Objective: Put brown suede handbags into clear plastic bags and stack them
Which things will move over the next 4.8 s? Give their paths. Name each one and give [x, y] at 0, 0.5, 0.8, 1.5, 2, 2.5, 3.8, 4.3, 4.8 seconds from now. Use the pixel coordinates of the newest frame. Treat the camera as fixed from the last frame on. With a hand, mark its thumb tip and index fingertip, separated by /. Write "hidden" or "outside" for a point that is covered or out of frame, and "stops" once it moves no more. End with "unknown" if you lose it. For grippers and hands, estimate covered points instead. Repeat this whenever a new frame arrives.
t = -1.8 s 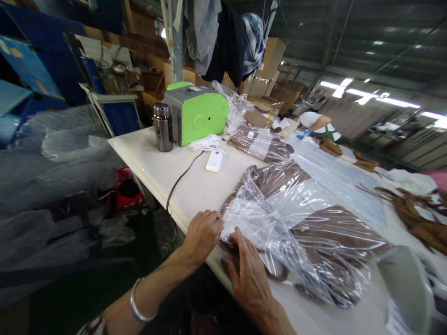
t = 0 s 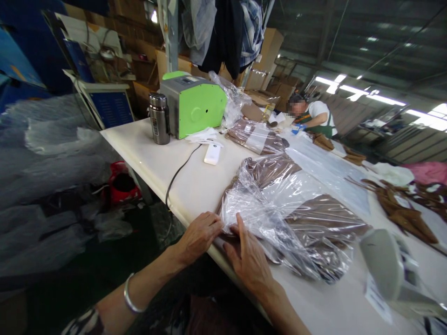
brown suede handbags in clear plastic bag: [288, 214] [288, 215] [283, 213] [266, 202] [269, 204] [279, 205] [282, 207] [282, 199] [290, 181]
left hand: [221, 229]/[224, 230] [220, 231]/[224, 232] [221, 232]/[223, 233] [223, 234]/[224, 233] [222, 233]/[224, 233] [220, 230]/[224, 232] [255, 159]/[244, 159] [276, 159]/[265, 163] unknown
right hand: [230, 244]/[237, 217] [228, 246]/[236, 216] [253, 230]/[250, 217] [229, 220]/[230, 228] [231, 226]/[237, 230] [230, 196]/[240, 180] [365, 244]/[356, 244] unknown

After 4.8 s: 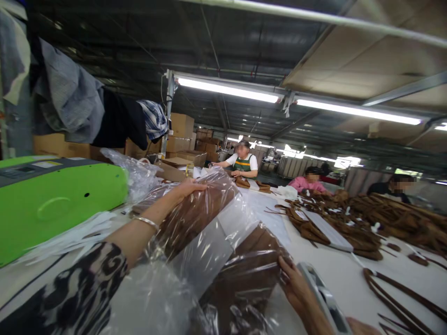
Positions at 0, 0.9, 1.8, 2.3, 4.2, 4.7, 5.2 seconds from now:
brown suede handbags in clear plastic bag: [213, 253] [201, 326] [197, 314] [193, 317] [197, 289] outside [177, 331]
right hand: [277, 256]/[279, 255] outside outside outside outside outside outside

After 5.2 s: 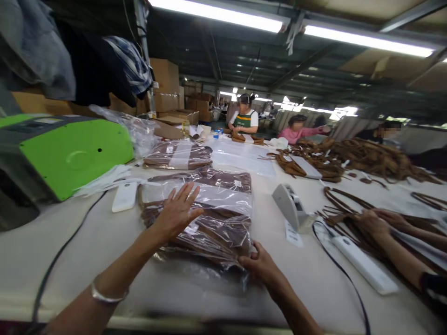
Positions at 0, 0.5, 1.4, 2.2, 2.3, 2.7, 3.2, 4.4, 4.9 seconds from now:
strip of clear tape: hidden hidden hidden hidden hidden hidden hidden [321, 234] [239, 267]
left hand: [202, 212]/[201, 192] [227, 260]/[231, 235] [233, 263]/[237, 266] [222, 271]/[234, 256] [220, 270]/[230, 255] [219, 275]/[237, 266] [220, 274]/[236, 266] [220, 274]/[236, 267] [225, 278]/[236, 269]
right hand: [240, 259]/[244, 242] [247, 253]/[248, 241] [242, 271]/[249, 247] [242, 265]/[252, 231] [243, 275]/[236, 250] [248, 288]/[240, 267] [317, 207]/[314, 214] [317, 234]/[327, 239] [238, 268]/[248, 280]

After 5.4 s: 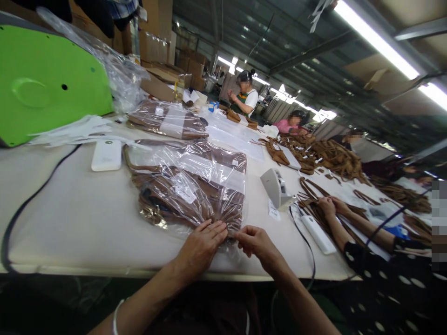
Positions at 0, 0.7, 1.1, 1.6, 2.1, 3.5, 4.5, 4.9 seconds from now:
brown suede handbags in clear plastic bag: [192, 186] [192, 186] [196, 187] [200, 187] [201, 189] [194, 190] [189, 189] [190, 189]
left hand: [218, 241]/[229, 234] [226, 238]/[229, 231] [229, 229]/[230, 226] [230, 237]/[232, 231] [229, 231]/[228, 230] [237, 228]/[242, 228] [234, 231]/[241, 229] [228, 229]/[239, 226]
right hand: [235, 235]/[241, 243] [248, 245]/[257, 228] [233, 239]/[244, 219] [238, 225]/[248, 211] [240, 226]/[246, 217] [248, 231]/[246, 227] [242, 244]/[250, 243] [240, 242]/[249, 240]

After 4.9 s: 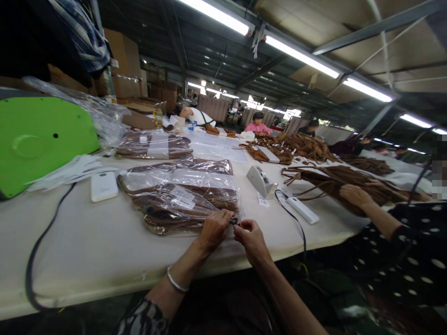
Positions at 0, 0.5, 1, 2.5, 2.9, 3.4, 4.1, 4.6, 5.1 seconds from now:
brown suede handbags in clear plastic bag: [185, 195] [184, 194] [186, 193] [207, 217] [209, 192] [204, 191] [205, 189] [207, 188] [206, 184]
left hand: [224, 221]/[233, 216] [222, 219]/[229, 214] [216, 220]/[220, 212] [150, 228]/[153, 208] [186, 177]/[189, 164] [209, 249]/[215, 239] [209, 236]/[211, 229] [202, 232]/[205, 226] [211, 212]/[214, 209]
right hand: [234, 225]/[243, 224] [231, 222]/[234, 212] [221, 221]/[219, 210] [251, 207]/[251, 211] [241, 221]/[231, 223] [218, 225]/[212, 215] [220, 222]/[212, 219] [218, 221]/[210, 214] [219, 201]/[213, 198]

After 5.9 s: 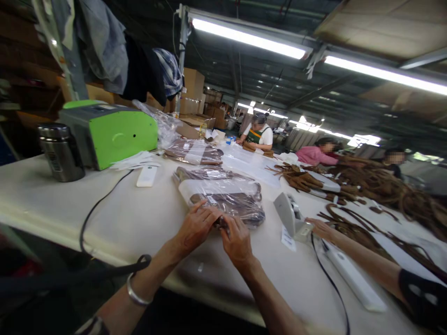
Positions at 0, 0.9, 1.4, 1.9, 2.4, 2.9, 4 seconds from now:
strip of clear tape: hidden hidden hidden [302, 236] [215, 230] [215, 234] [214, 239]
left hand: [214, 219]/[221, 216] [208, 241]/[218, 238] [206, 238]/[216, 237] [208, 236]/[218, 234] [209, 238]/[215, 238] [208, 239]/[216, 237] [208, 233]/[215, 229]
right hand: [222, 227]/[218, 217] [297, 212]/[302, 214] unknown

